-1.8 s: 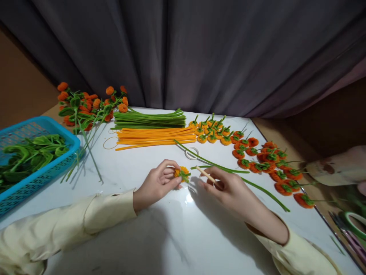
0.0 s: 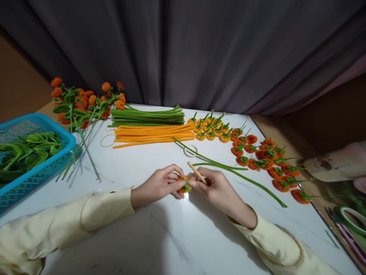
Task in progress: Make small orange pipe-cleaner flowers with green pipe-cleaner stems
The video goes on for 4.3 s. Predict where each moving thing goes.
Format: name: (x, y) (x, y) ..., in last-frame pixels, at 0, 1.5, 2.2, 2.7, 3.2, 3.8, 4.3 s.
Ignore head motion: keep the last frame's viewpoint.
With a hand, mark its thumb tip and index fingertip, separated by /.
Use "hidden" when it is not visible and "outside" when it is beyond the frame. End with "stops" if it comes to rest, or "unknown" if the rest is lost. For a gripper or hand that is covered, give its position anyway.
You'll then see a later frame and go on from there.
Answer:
wooden stick: (198, 173) (199, 180) (198, 182) (206, 172) (214, 209) (210, 206) (197, 187)
light orange pipe-cleaner flower: (185, 186) (187, 191) (187, 192) (181, 169) (182, 169) (183, 173) (184, 172)
left hand: (188, 181)/(183, 179) (189, 186)/(190, 184) (190, 188)/(190, 188) (181, 171)/(181, 165) (179, 177)/(180, 169) (184, 173)/(178, 168) (187, 173)/(180, 170)
right hand: (189, 179)/(192, 185) (195, 192)/(201, 196) (198, 192)/(203, 197) (198, 173)/(197, 188) (189, 178)/(178, 175) (187, 181)/(181, 190) (190, 183)/(181, 173)

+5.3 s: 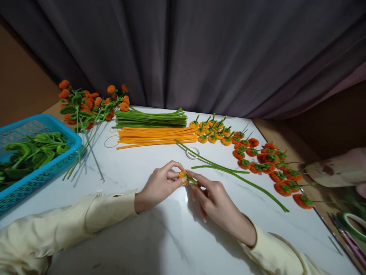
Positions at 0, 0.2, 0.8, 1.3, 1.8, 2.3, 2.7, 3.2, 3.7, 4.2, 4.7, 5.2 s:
wooden stick: (193, 183) (192, 183) (222, 186) (218, 188) stops
light orange pipe-cleaner flower: (184, 177) (184, 178) (185, 180) (189, 185) (195, 192) (194, 195) (195, 191) (199, 191) (199, 189) (199, 188) (199, 189) (197, 186)
left hand: (189, 178)/(183, 172) (189, 178)/(183, 173) (188, 179)/(185, 175) (191, 185)/(188, 181) (199, 196)/(193, 190) (197, 197)/(193, 193) (194, 196)/(195, 192) (197, 188)/(198, 189) (198, 186)/(197, 186) (197, 187)/(197, 186) (197, 187)/(198, 186) (196, 182)/(194, 183)
right hand: (193, 187)/(183, 173) (196, 189)/(183, 174) (213, 185)/(200, 175) (208, 191)/(200, 182) (207, 198)/(199, 189) (204, 197)/(196, 190) (205, 195)/(201, 196) (208, 194)/(203, 195) (207, 189)/(202, 190) (206, 189)/(199, 188) (208, 192)/(200, 184) (206, 188)/(199, 185)

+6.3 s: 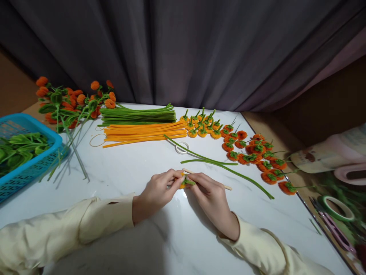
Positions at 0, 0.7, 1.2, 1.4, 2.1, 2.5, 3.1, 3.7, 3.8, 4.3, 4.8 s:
left hand: (181, 180)/(182, 181) (184, 177)/(184, 179) (185, 180)/(185, 182) (186, 182)/(185, 179) (184, 187)/(187, 182) (184, 190)/(186, 184) (184, 188)/(183, 186) (184, 190)/(185, 184) (186, 189)/(185, 182) (187, 184)/(184, 181) (185, 181)/(186, 172)
right hand: (192, 181)/(185, 179) (196, 185)/(183, 181) (198, 189)/(184, 186) (199, 187)/(187, 185) (197, 188)/(187, 186) (201, 190)/(187, 188) (196, 189)/(187, 186) (195, 188)/(187, 189) (195, 187)/(188, 188) (193, 185)/(189, 186) (195, 182)/(192, 180)

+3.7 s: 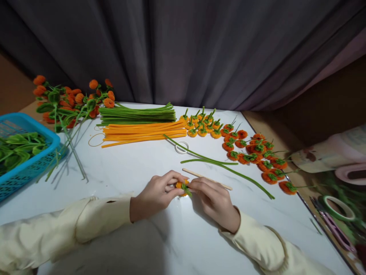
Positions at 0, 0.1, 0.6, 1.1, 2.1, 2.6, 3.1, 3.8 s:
light orange pipe-cleaner flower: (183, 188) (183, 187) (185, 186) (185, 180) (184, 185) (185, 184) (180, 191) (179, 191)
left hand: (184, 190)/(185, 184) (186, 190)/(185, 182) (187, 184)/(183, 181) (185, 181)/(186, 173) (188, 180)/(181, 177) (183, 189)/(190, 179) (177, 191)/(185, 187) (178, 191)/(174, 193)
right hand: (195, 188)/(187, 189) (195, 187)/(188, 188) (193, 185)/(189, 186) (195, 182)/(192, 181) (193, 188)/(187, 184) (195, 185)/(189, 184) (185, 190)/(182, 188) (187, 190)/(183, 191)

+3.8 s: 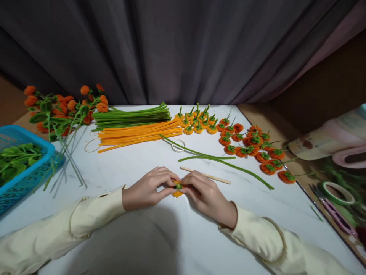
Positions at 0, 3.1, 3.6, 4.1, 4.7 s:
light orange pipe-cleaner flower: (177, 189) (203, 124) (206, 123) (196, 125) (196, 125)
light orange pipe-cleaner flower: (198, 129) hidden hidden hidden (178, 149)
left hand: (176, 190)/(172, 192) (206, 134)/(207, 134) (211, 131)/(214, 127) (191, 128)/(187, 132) (182, 155)/(191, 139)

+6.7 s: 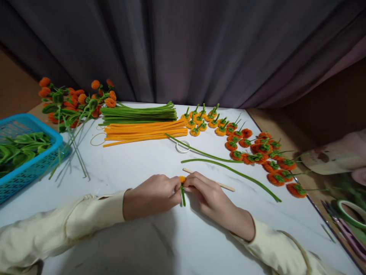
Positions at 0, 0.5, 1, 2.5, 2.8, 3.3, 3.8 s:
left hand: (175, 191)/(174, 196) (175, 187)/(172, 192) (180, 181)/(180, 187) (175, 189)/(182, 189) (175, 188)/(181, 190) (173, 185)/(186, 180) (176, 186)/(183, 180)
right hand: (191, 187)/(186, 193) (195, 184)/(189, 189) (194, 183)/(183, 182) (185, 183)/(183, 188) (187, 182)/(184, 188) (188, 183)/(182, 185) (186, 183)/(180, 182)

